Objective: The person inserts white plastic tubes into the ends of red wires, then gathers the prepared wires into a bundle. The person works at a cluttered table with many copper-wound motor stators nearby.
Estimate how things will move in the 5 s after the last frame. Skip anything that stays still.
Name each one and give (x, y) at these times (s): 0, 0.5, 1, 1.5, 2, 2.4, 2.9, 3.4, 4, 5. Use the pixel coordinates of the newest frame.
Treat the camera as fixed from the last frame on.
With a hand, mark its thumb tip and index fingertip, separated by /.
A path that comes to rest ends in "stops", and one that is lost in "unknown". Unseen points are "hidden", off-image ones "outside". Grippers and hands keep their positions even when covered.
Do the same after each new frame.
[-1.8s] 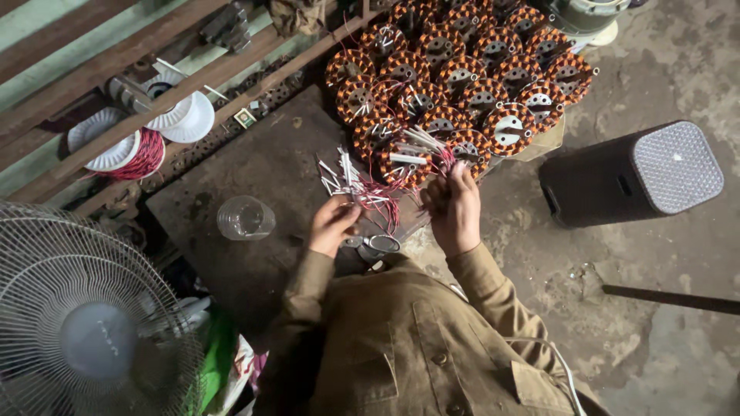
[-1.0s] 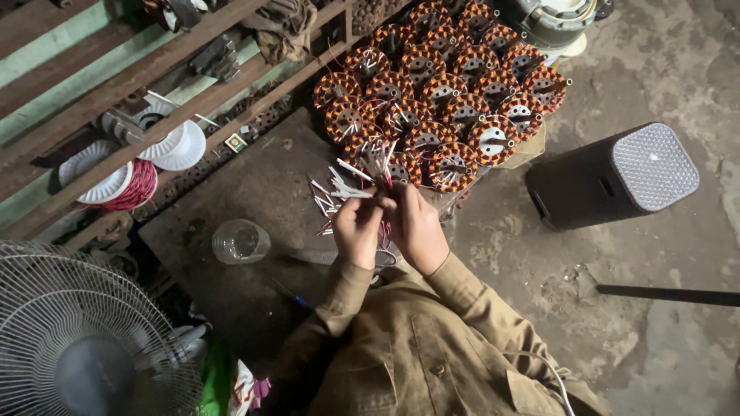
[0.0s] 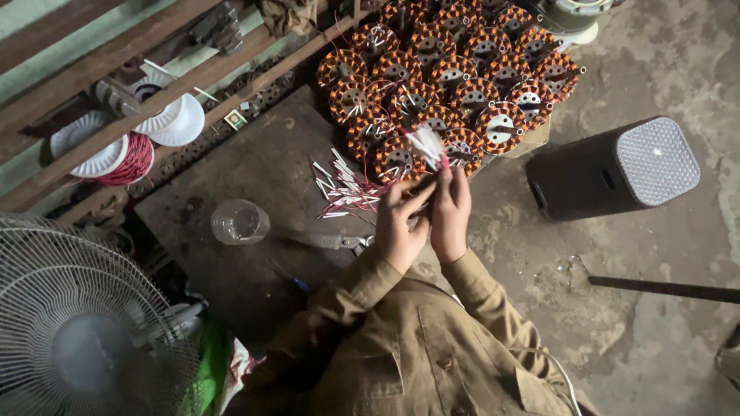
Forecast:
bundle of red wires with white tubes: (436, 157) (468, 165) (477, 172) (445, 162) (373, 161) (396, 164) (411, 157) (392, 161) (432, 177) (395, 178)
red wire with white tube: hidden hidden hidden (290, 198) (351, 173) hidden hidden hidden hidden hidden
left hand: (419, 211)/(428, 186) (322, 175)/(313, 184) (328, 182)/(322, 180) (297, 183)/(292, 180) (362, 187)/(361, 175) (387, 176)/(383, 168) (405, 172)/(404, 167) (377, 173)/(378, 167) (302, 171)/(303, 172) (392, 202)/(391, 193)
right hand: (445, 170)/(433, 174) (478, 178)/(466, 193) (484, 185)/(472, 198) (451, 179)/(443, 191) (387, 175)/(391, 183) (404, 181)/(405, 185) (413, 175)/(415, 172) (402, 173)/(397, 181) (441, 189)/(434, 209) (404, 193)/(410, 206)

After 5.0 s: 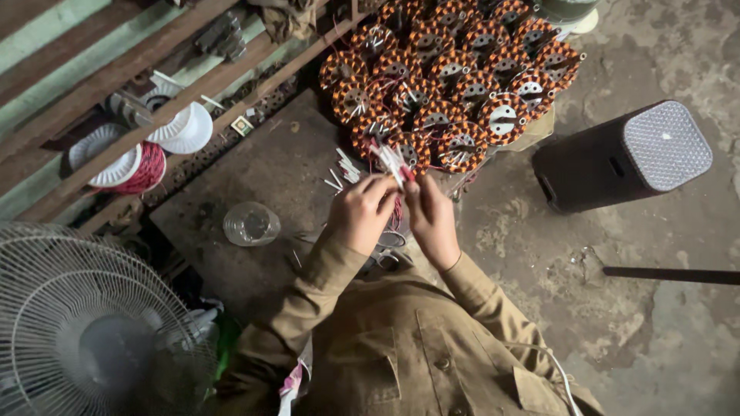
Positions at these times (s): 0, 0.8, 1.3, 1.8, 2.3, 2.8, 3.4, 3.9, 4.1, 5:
bundle of red wires with white tubes: (399, 169) (437, 163) (401, 162) (445, 165) (455, 169) (402, 156) (393, 163) (410, 158) (449, 151) (473, 148)
red wire with white tube: hidden hidden hidden hidden hidden (340, 201) (373, 181) hidden hidden hidden
left hand: (398, 192)/(396, 183) (355, 204)/(354, 207) (392, 177)/(392, 167) (332, 177)/(345, 167) (334, 185)/(336, 185) (333, 210)/(331, 199) (372, 212)/(372, 199) (372, 160)/(369, 133) (333, 128)/(333, 116) (365, 158)/(366, 150)
right hand: (409, 184)/(415, 196) (448, 173)/(442, 187) (413, 174)/(413, 184) (458, 173)/(449, 190) (469, 177)/(462, 195) (416, 170)/(415, 180) (420, 188)/(414, 176) (432, 168)/(421, 176) (463, 164)/(454, 179) (487, 165)/(473, 177)

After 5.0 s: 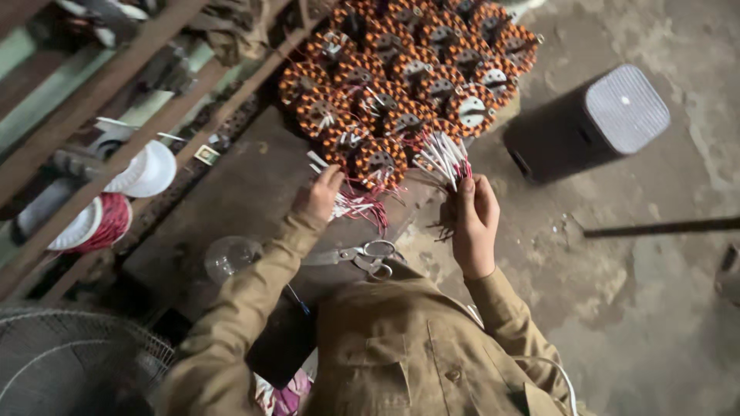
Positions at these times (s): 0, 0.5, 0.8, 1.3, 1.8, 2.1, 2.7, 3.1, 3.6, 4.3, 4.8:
bundle of red wires with white tubes: (452, 163) (441, 111) (428, 124) (448, 136) (451, 141) (382, 170) (405, 165) (396, 158) (451, 173) (454, 155) (540, 134)
red wire with white tube: hidden (340, 161) (384, 157) hidden hidden hidden hidden hidden hidden hidden hidden
left hand: (341, 178)/(342, 169) (372, 202)/(379, 183) (405, 201)/(419, 188) (436, 199)/(443, 202) (445, 216)/(417, 183) (411, 173)/(429, 172) (437, 196)/(457, 141) (429, 165)/(441, 183) (370, 184)/(398, 178) (498, 190)/(464, 177) (514, 194)/(513, 114)
right hand: (469, 179)/(457, 191) (447, 145)/(434, 148) (447, 156)/(434, 161) (457, 173)/(460, 160) (467, 176)/(456, 169) (424, 197)/(409, 165) (437, 201)/(409, 198) (439, 195)/(419, 206) (480, 211)/(446, 221) (452, 199)/(457, 217) (530, 196)/(534, 205)

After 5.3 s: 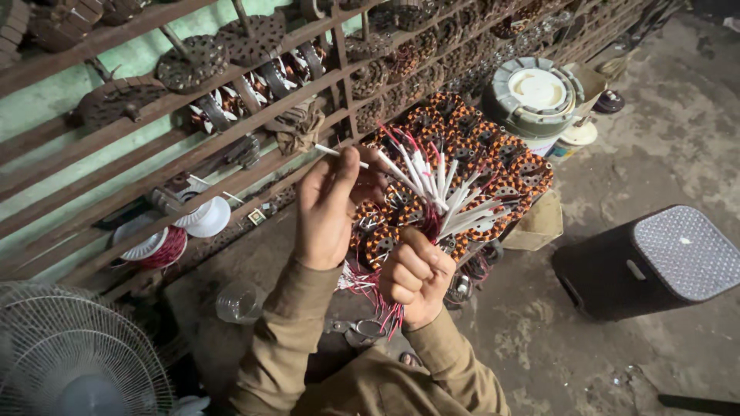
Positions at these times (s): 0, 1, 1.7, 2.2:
bundle of red wires with white tubes: (439, 206) (425, 224) (404, 236) (409, 231)
left hand: (350, 157)/(368, 156) (371, 249)/(381, 219) (359, 245)/(352, 223) (372, 252)/(373, 233)
right hand: (428, 250)/(435, 261) (426, 270)/(432, 285) (409, 274)/(410, 288) (412, 265)/(411, 282)

